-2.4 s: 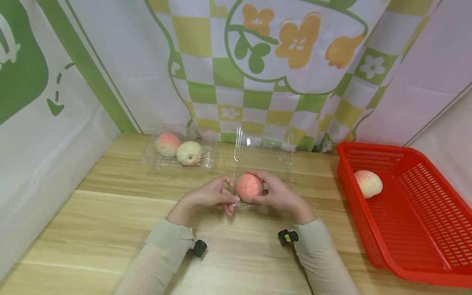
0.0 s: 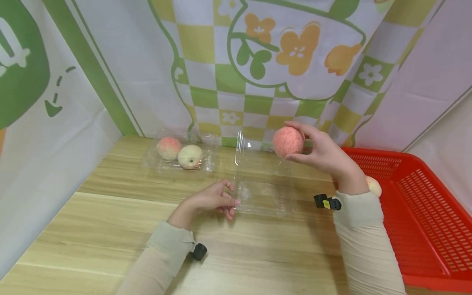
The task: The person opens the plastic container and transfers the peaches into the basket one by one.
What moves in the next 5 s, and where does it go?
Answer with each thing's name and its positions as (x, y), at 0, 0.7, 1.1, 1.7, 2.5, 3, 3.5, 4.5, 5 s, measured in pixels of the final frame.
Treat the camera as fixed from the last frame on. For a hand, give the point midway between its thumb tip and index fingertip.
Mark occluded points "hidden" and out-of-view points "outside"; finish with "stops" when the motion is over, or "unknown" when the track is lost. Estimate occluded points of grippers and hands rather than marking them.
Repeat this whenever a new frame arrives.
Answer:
pink speckled peach: (288, 143) (316, 132) (338, 132) (373, 138) (392, 158) (397, 171) (393, 183) (391, 191) (392, 191)
right hand: (278, 142) (304, 131) (327, 132) (360, 137) (381, 153) (388, 165) (384, 176) (381, 183) unknown

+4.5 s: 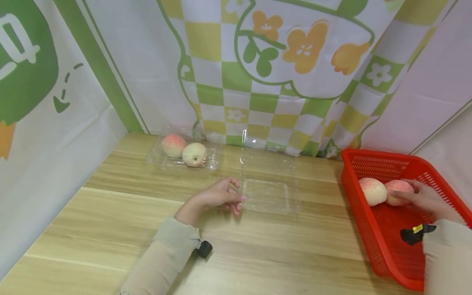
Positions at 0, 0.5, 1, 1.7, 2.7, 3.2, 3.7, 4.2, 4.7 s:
clear plastic clamshell container: (270, 178) (270, 176) (270, 178) (271, 184) (284, 188) (289, 186) stops
left hand: (237, 192) (238, 188) (237, 188) (236, 189) (246, 195) (228, 177) (169, 134) (153, 135) (157, 145)

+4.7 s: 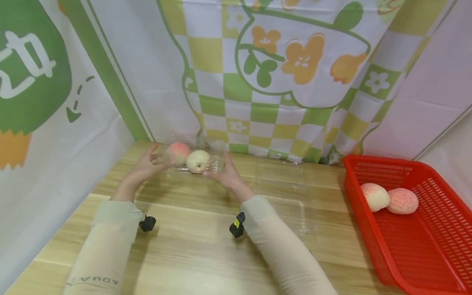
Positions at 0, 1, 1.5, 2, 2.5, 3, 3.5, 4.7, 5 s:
clear plastic clamshell container: (194, 158) (207, 160) (225, 168) (238, 169) (248, 170) (253, 171) stops
pale yellow peach with pink blush: (198, 161) (212, 166) (225, 177) (238, 177) (248, 177) (251, 178) (253, 174) stops
red-topped yellow peach: (178, 154) (192, 156) (208, 163) (221, 163) (229, 164) (234, 164) stops
left hand: (162, 152) (177, 160) (194, 168) (207, 168) (216, 169) (220, 169) (214, 166) (212, 177) (213, 177)
right hand: (210, 161) (224, 163) (242, 170) (255, 172) (266, 171) (269, 175) (264, 166) (222, 171) (223, 172)

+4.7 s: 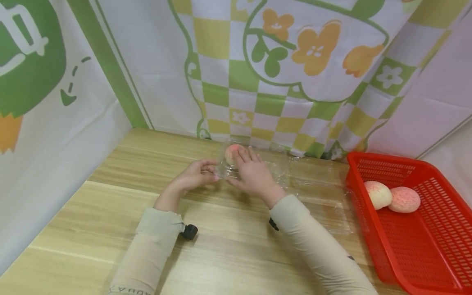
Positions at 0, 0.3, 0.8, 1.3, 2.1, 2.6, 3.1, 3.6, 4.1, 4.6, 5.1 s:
pale yellow peach with pink blush: (257, 168) (257, 168) (257, 168) (257, 168) (257, 168) (270, 162) (261, 162) (257, 166) (260, 164) (256, 167) (256, 167)
right hand: (224, 164) (224, 165) (227, 165) (227, 167) (226, 166) (222, 165) (214, 162) (212, 166) (215, 161) (242, 154) (263, 165)

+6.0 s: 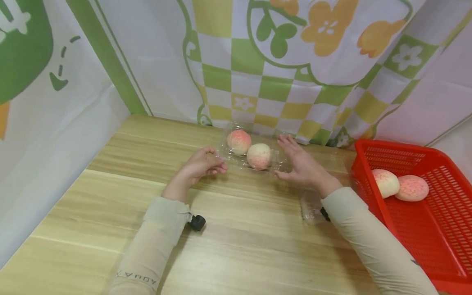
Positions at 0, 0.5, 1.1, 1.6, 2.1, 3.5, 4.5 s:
right hand: (269, 157) (269, 156) (270, 154) (273, 153) (276, 139) (284, 108) (296, 107)

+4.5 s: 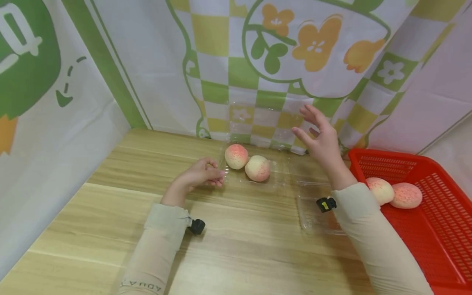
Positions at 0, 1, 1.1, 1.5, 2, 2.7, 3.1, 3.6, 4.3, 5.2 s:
pale yellow peach with pink blush: (257, 169) (257, 169) (257, 169) (257, 169) (254, 170) (255, 171) (255, 170) (259, 166) (273, 158) (315, 138)
right hand: (290, 118) (251, 153) (250, 155) (249, 163) (243, 168) (245, 168) (245, 169) (250, 163) (263, 155) (302, 137)

